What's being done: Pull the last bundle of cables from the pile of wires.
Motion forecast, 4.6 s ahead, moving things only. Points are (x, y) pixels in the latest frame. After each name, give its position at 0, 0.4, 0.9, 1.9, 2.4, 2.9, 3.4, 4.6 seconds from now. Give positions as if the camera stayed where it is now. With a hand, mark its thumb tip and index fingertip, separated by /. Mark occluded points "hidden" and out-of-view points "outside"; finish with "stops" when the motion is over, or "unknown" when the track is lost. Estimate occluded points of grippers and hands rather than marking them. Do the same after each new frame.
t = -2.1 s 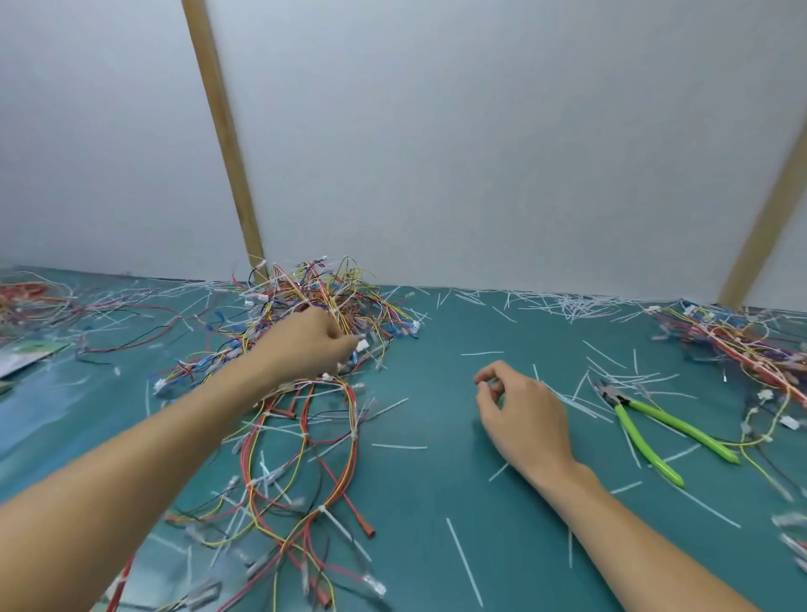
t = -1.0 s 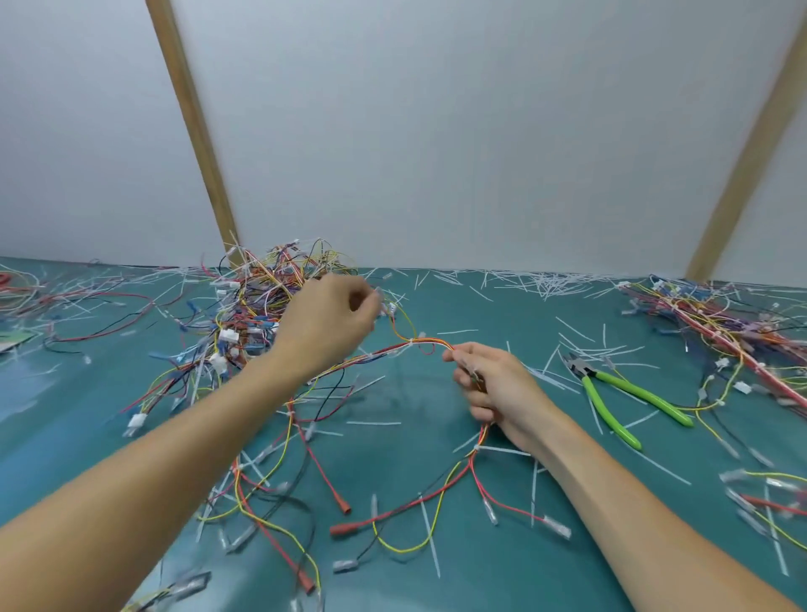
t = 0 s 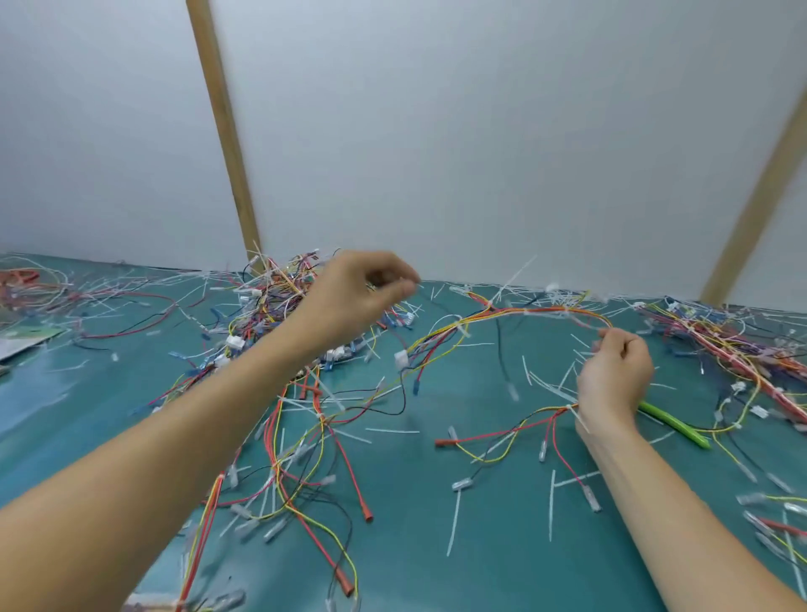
red and yellow wire harness: (536, 310) (600, 335) (549, 329) (578, 361) (564, 289) (558, 329) (509, 355) (604, 367)
left hand: (408, 287)/(415, 287) (388, 415)/(371, 418) (429, 260)/(439, 275) (245, 416)/(238, 411) (480, 380)/(469, 335) (411, 297)/(417, 303) (476, 265)/(490, 270) (429, 325)/(441, 326)
right hand: (613, 340)/(596, 334) (663, 354)/(651, 347) (602, 324)/(591, 326) (623, 347)/(618, 322) (605, 272)/(596, 279) (653, 313)/(632, 299) (497, 341)/(494, 327) (538, 357)/(540, 355)

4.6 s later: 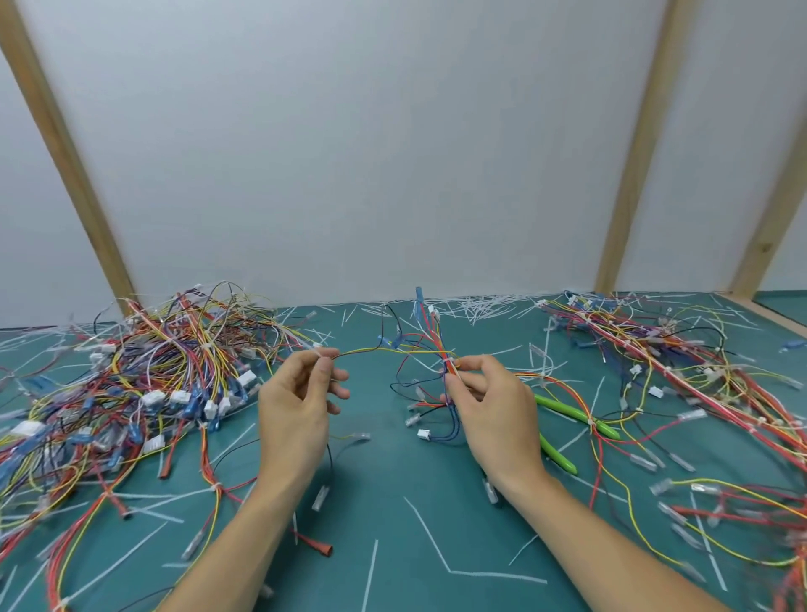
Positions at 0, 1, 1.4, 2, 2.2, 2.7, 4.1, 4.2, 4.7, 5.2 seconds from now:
red and yellow wire harness: (511, 375) (521, 389) (512, 397) (513, 401) (462, 414) (416, 404) (416, 393) (416, 391) (433, 385) (441, 378)
left hand: (323, 358)/(336, 356) (413, 383)/(410, 386) (391, 381)/(394, 392) (376, 386)/(380, 384) (366, 383)/(373, 375) (323, 367)/(335, 365) (363, 387)/(360, 392) (358, 380)/(358, 389) (331, 361)/(340, 380) (423, 391)/(428, 416)
right hand: (447, 374)/(448, 372) (412, 387)/(418, 388) (406, 401)/(393, 377) (452, 407)/(413, 363) (483, 394)/(456, 346) (403, 425)/(402, 400) (416, 394)/(415, 388) (415, 393)/(414, 390) (424, 392)/(428, 377) (426, 377)/(438, 345)

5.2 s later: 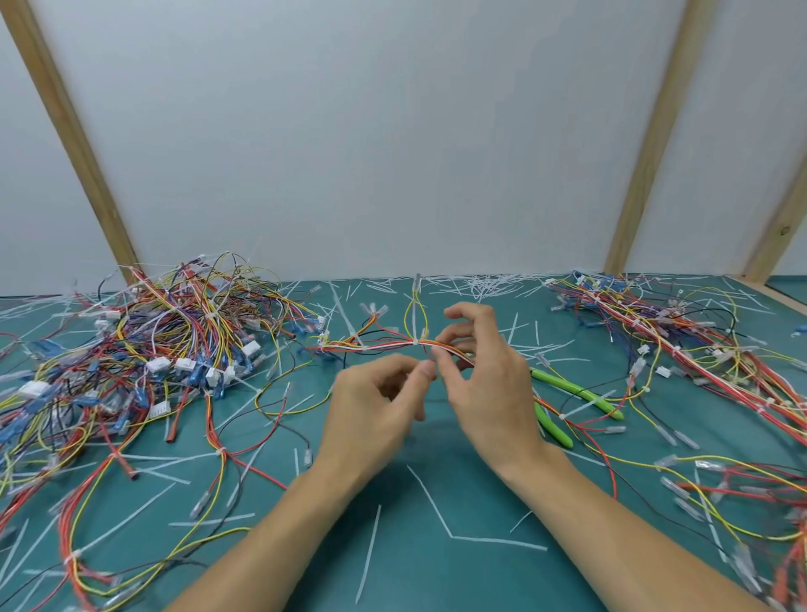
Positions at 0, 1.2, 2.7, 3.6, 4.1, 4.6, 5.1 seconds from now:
red and yellow wire harness: (448, 350) (371, 343) (345, 329) (404, 283) (421, 353) (409, 376) (378, 366)
green-handled cutting pliers: (549, 394) (549, 394) (549, 394) (549, 394) (549, 394) (549, 394) (526, 381)
left hand: (429, 361)/(433, 387) (340, 332)/(355, 322) (342, 331)/(345, 323) (447, 392)/(457, 404) (392, 341)/(435, 369) (387, 342)/(419, 364) (379, 340)/(386, 354)
right hand: (432, 349)/(445, 316) (417, 368)/(410, 377) (409, 378)/(402, 374) (455, 334)/(446, 328) (469, 339)/(465, 334) (413, 465)/(416, 474) (500, 374)/(531, 358)

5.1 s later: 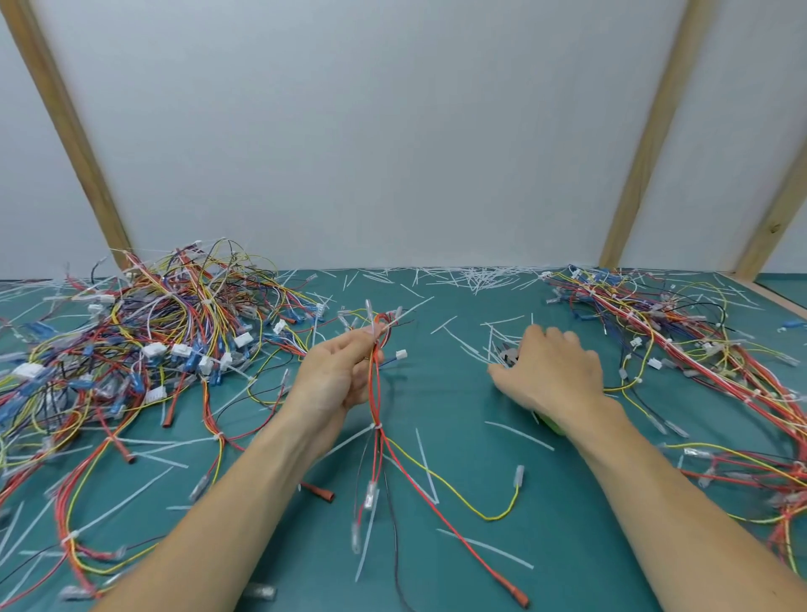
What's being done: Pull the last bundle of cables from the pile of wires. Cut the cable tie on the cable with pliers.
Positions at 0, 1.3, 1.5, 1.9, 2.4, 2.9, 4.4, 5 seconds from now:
red and yellow wire harness: (377, 353) (422, 346) (449, 341) (497, 281) (496, 294) (431, 366) (419, 377) (514, 371)
green-handled cutting pliers: (523, 370) (466, 362) (463, 331) (530, 299) (523, 310) (453, 306) (441, 337) (448, 334)
left hand: (378, 327)/(386, 342) (430, 362)/(426, 359) (461, 398)/(462, 390) (323, 321)/(321, 317) (397, 340)/(405, 357) (399, 359)/(397, 372) (383, 364)/(393, 352) (390, 352)/(394, 363)
right hand: (496, 363)/(527, 349) (446, 318)/(440, 351) (434, 350)/(432, 350) (512, 301)/(499, 292) (501, 313)/(495, 303) (438, 331)/(434, 304) (417, 365)/(422, 351) (419, 351)/(426, 341)

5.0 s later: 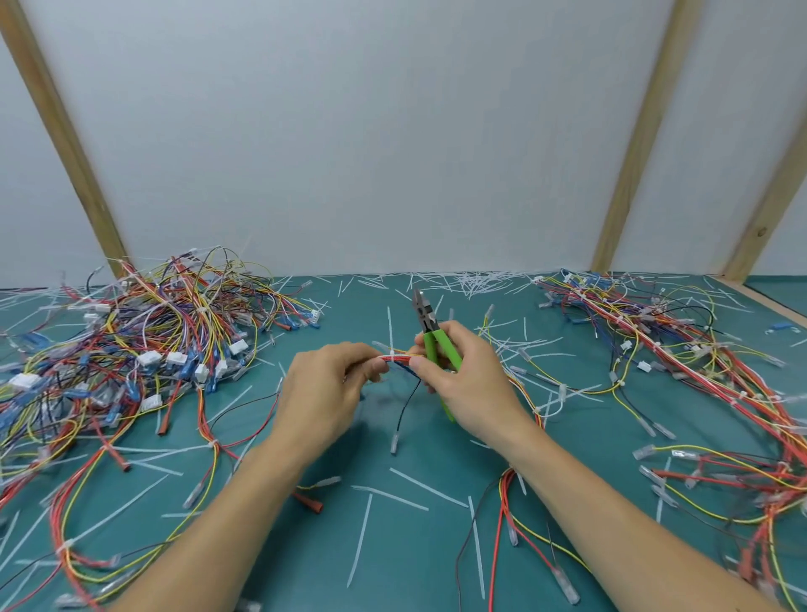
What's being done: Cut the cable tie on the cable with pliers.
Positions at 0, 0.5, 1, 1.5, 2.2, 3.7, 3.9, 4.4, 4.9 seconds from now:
red and yellow wire harness: (504, 376) (512, 376) (504, 381) (416, 361) (407, 364) (416, 371) stops
green-handled cutting pliers: (438, 341) (443, 339) (431, 343) (429, 357) (429, 362) (426, 368) stops
left hand: (382, 358)/(386, 369) (396, 358)/(393, 350) (376, 341)/(387, 364) (359, 337)/(373, 355) (360, 340)/(374, 355) stops
right hand: (411, 357)/(418, 348) (413, 361)/(425, 343) (400, 364)/(412, 349) (412, 365)/(421, 343) (412, 371)/(416, 346) (409, 375)/(407, 360) (410, 373)/(409, 361) (411, 375)/(412, 369) (410, 376)/(412, 372)

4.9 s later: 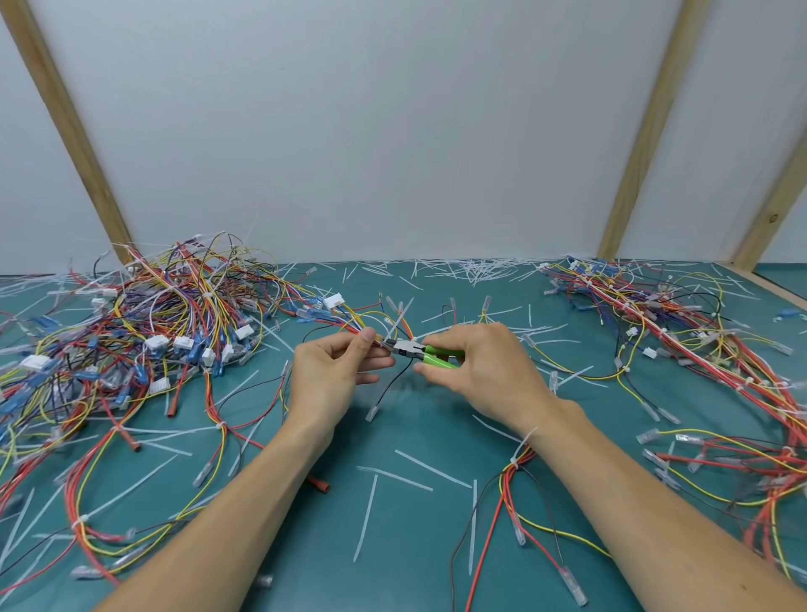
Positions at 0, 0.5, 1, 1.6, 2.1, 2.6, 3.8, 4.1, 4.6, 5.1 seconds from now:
red and yellow wire harness: (420, 356) (421, 356) (469, 360) (438, 364) (440, 363) (447, 352) (490, 400) (484, 404) stops
green-handled cutting pliers: (431, 355) (431, 354) (506, 298) (462, 330) (457, 332) (472, 320) (469, 316) (460, 342) (450, 350) (451, 355)
left hand: (369, 330)/(381, 344) (368, 329)/(381, 343) (353, 319)/(368, 338) (370, 323)/(383, 340) (371, 325)/(382, 345) (392, 329)/(399, 328) (417, 353)/(423, 370) (385, 336)/(392, 358) (393, 343)/(394, 356) (398, 348)/(396, 358)
right hand: (415, 361)/(417, 356) (414, 360)/(415, 353) (483, 290)/(488, 307) (440, 339)/(457, 329) (444, 344)/(455, 333) (454, 329)/(467, 320) (443, 312)/(449, 308) (436, 357)/(444, 334) (429, 365)/(435, 335) (431, 365)/(437, 351)

